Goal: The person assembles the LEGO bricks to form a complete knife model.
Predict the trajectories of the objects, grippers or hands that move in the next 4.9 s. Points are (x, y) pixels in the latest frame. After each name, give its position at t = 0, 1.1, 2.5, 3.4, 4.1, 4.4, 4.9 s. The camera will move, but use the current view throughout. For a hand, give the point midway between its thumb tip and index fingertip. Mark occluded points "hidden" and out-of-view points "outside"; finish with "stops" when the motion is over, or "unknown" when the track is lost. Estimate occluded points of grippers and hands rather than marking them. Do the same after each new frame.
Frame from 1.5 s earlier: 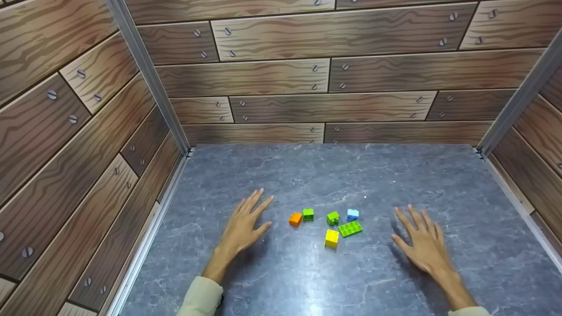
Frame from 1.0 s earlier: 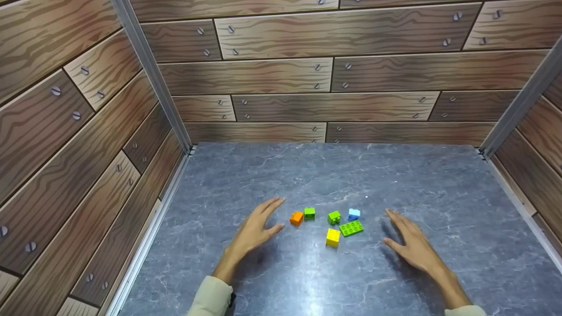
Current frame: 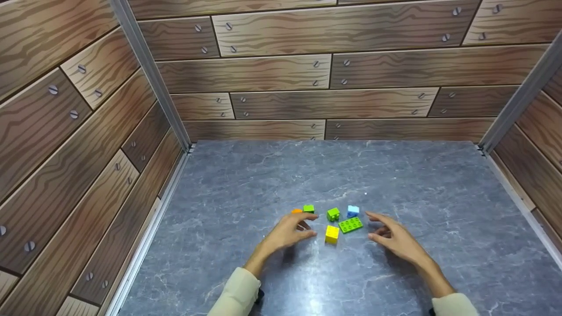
flat lime green 2x4 LEGO plate: (350, 225) (350, 225) (351, 225) (345, 219) (339, 225) (338, 228) (336, 229)
left hand: (324, 227) (337, 235) (340, 237) stops
right hand: (372, 226) (360, 228) (357, 226) (351, 221) (346, 226) (345, 229) (343, 231)

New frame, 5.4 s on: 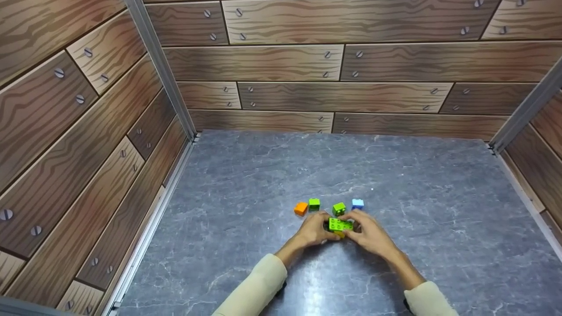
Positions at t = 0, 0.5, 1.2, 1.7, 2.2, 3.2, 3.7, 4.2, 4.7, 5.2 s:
right hand: (347, 228) (347, 228) (345, 228) (344, 229) (345, 228) (345, 227) (347, 227) (350, 218) (354, 214) (358, 211)

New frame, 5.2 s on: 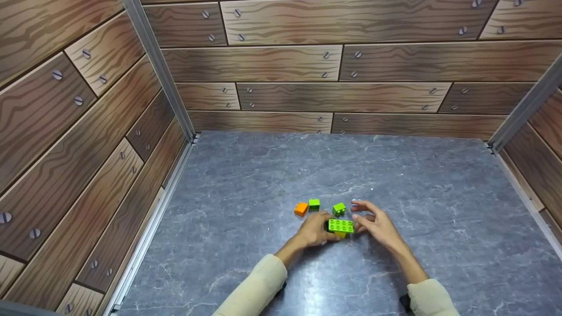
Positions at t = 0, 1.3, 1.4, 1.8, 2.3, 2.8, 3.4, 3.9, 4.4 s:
right hand: (358, 211) (367, 201) (365, 201) (362, 202) (358, 203) (357, 203) (359, 205) (361, 207) (363, 211)

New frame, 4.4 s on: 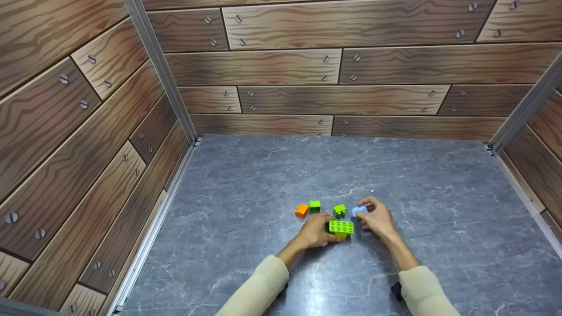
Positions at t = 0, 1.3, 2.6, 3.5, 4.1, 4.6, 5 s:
light blue LEGO brick: (359, 211) (348, 217) (342, 223) stops
right hand: (363, 213) (355, 221) (350, 226) stops

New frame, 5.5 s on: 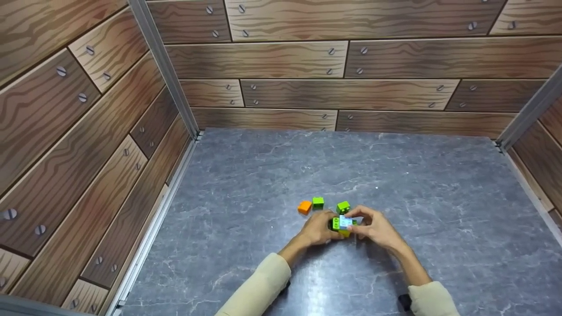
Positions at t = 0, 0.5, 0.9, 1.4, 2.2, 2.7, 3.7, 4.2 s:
right hand: (351, 224) (358, 211) (361, 205) (355, 206) (350, 208) (349, 207) (357, 201) (360, 201)

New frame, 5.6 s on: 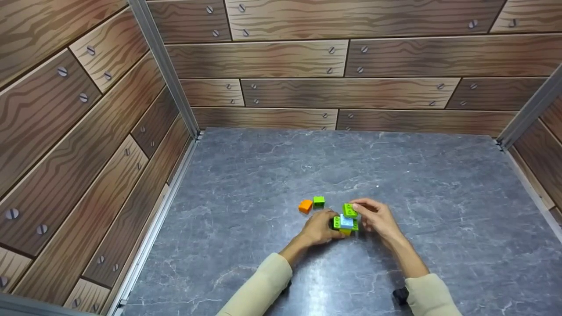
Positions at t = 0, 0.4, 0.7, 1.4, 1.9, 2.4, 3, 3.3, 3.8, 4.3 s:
right hand: (357, 207) (356, 209) (355, 209) (355, 211) (353, 212) (352, 215) (351, 217) (351, 217) (352, 218) (353, 221)

